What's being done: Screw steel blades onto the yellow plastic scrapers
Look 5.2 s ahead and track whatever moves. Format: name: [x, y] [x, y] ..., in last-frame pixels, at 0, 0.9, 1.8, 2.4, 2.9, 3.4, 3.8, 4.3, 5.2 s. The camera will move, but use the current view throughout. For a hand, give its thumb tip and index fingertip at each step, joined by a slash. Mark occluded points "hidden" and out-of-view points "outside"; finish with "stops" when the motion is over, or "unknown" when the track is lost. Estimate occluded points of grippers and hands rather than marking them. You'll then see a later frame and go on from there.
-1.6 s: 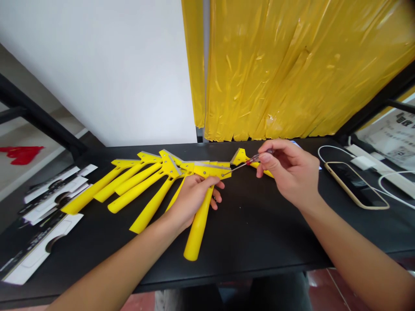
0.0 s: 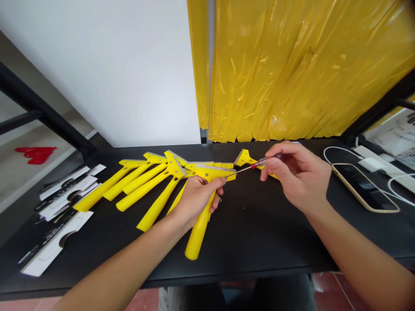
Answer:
small red-handled screwdriver: [259, 162] [255, 177] [252, 170] [247, 169] [249, 169] [246, 169] [247, 169] [247, 168] [245, 164]
yellow plastic scraper: [204, 213] [204, 213] [195, 202] stops
left hand: [226, 179]/[221, 193] [227, 179]/[219, 194] [216, 172]/[213, 186] [214, 171]/[213, 184] [218, 173]/[210, 194] stops
right hand: [267, 162]/[267, 158] [256, 181]/[264, 175] [253, 171]/[261, 175] [250, 173]/[249, 166] [249, 172]/[252, 170] [247, 174]/[253, 172] [248, 173]/[251, 170] [248, 170]/[255, 171] [246, 169]/[247, 165]

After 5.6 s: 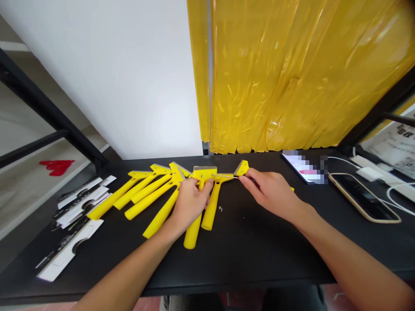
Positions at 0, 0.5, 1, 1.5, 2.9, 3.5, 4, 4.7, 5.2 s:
small red-handled screwdriver: [241, 176] [241, 176] [241, 174] [235, 177] [249, 168] [245, 172] [246, 174] [250, 169] [239, 213]
yellow plastic scraper: [196, 210] [197, 209] [197, 198] [216, 214] [261, 208] stops
yellow plastic scraper: hidden hidden hidden [182, 201] [182, 201] [182, 201] [183, 193] [184, 186] [193, 206]
yellow plastic scraper: [167, 207] [167, 207] [167, 207] [167, 207] [167, 207] [160, 201] [157, 204] [152, 207] [152, 207]
yellow plastic scraper: [152, 197] [152, 197] [152, 197] [152, 197] [143, 189] [136, 206] stops
left hand: [215, 180]/[207, 197] [216, 180]/[208, 196] [210, 178]/[212, 174] [228, 211]/[230, 183] [159, 182]/[155, 172] [178, 184]/[178, 184] [193, 187]/[187, 191] [195, 179]/[191, 185] [214, 181]/[213, 183]
right hand: [242, 180]/[248, 184] [243, 179]/[242, 184] [244, 169]/[244, 181] [228, 188]/[233, 193] [250, 175]/[257, 177] [250, 176]/[252, 178] [250, 177]/[252, 179] [246, 170]/[254, 178] [227, 214]/[224, 214]

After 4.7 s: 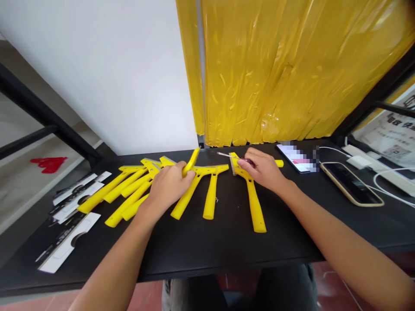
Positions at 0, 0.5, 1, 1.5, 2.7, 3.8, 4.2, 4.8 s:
small red-handled screwdriver: [243, 160] [232, 203] [229, 201] [233, 195] [227, 195] [234, 188] [231, 193] [229, 178]
yellow plastic scraper: [178, 179] [187, 197] [187, 203] [190, 199] [189, 194] [197, 210] [197, 212] [197, 215]
left hand: [189, 172]/[185, 178] [207, 173]/[207, 175] [212, 180]/[213, 185] [214, 176]/[213, 184] [208, 170]/[204, 170] [227, 191]/[221, 194] [226, 191]/[220, 195] [226, 196]/[221, 200]
right hand: [239, 161]/[247, 169] [221, 204]/[218, 204] [221, 201]/[218, 202] [221, 199]/[221, 198] [224, 200]/[220, 199] [226, 184]/[223, 181] [225, 185]/[221, 185] [219, 188]/[218, 173]

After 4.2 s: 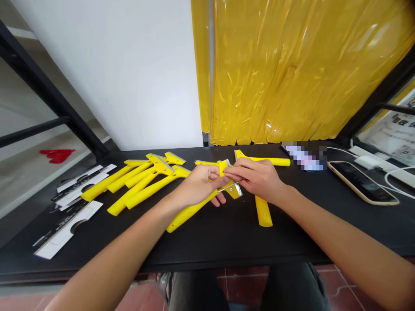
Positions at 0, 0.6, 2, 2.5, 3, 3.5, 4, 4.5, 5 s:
small red-handled screwdriver: [237, 182] [235, 168] [239, 182] [236, 170] [237, 169] [236, 171] [236, 172] [240, 158] [248, 151]
yellow plastic scraper: [202, 200] [202, 203] [190, 183] [197, 185] [203, 195] [203, 197] [203, 198] [203, 196] [202, 191]
left hand: [233, 180]/[226, 184] [232, 185]/[227, 190] [212, 158]/[205, 170] [217, 166]/[218, 175] [225, 171]/[227, 182] [227, 176]/[228, 183] [226, 175]/[227, 185] [225, 172]/[226, 182] [220, 166]/[221, 172]
right hand: [231, 174]/[227, 175] [225, 178]/[224, 165] [232, 189]/[232, 190] [228, 178]/[227, 178] [228, 171]/[229, 173] [226, 176]/[228, 177] [226, 174]/[230, 174] [232, 161]/[230, 163] [245, 149]/[244, 143]

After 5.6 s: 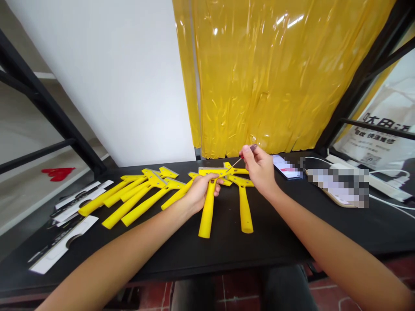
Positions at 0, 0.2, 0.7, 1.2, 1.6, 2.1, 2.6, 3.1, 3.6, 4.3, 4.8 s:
small red-handled screwdriver: [243, 156] [240, 163] [236, 168] [234, 169] [231, 174] [229, 165] [224, 170] stops
yellow plastic scraper: [209, 199] [209, 208] [207, 212] [208, 212] [208, 211] [193, 192] [185, 187] stops
left hand: [220, 176]/[221, 179] [223, 184]/[224, 189] [223, 186]/[224, 195] [223, 187]/[224, 196] [223, 186]/[223, 192] [207, 168]/[207, 176] [198, 169]/[197, 181] [199, 169]/[196, 181] [198, 168]/[194, 178] [198, 168]/[194, 178] [199, 168]/[197, 176]
right hand: [243, 149]/[240, 157] [238, 155]/[237, 162] [235, 160]/[236, 166] [229, 166]/[229, 159] [229, 170]/[229, 170] [227, 165]/[235, 168] [226, 168]/[229, 176] [226, 168]/[228, 175] [220, 175]/[222, 173] [222, 172]/[224, 179] [222, 171]/[222, 177]

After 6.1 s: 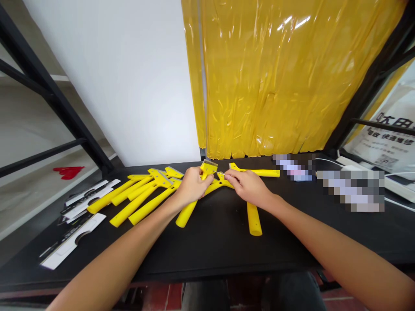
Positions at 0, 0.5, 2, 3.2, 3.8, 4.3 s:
small red-handled screwdriver: [230, 176] [228, 177] [263, 167] [267, 174] stops
yellow plastic scraper: [196, 192] [196, 190] [204, 202] [233, 179] [233, 179] [242, 169]
black and white cardboard sleeve: [87, 193] [87, 193] [87, 193] [89, 194] [98, 179] [187, 170]
left hand: [215, 176]/[210, 184] [214, 176]/[211, 182] [225, 189]/[220, 187] [115, 184]/[99, 183] [115, 173]/[107, 169] [180, 141]/[203, 156]
right hand: [228, 176]/[226, 182] [227, 177]/[228, 183] [260, 163]/[257, 165] [220, 182]/[230, 186] [221, 182]/[228, 186] [228, 166]/[230, 169]

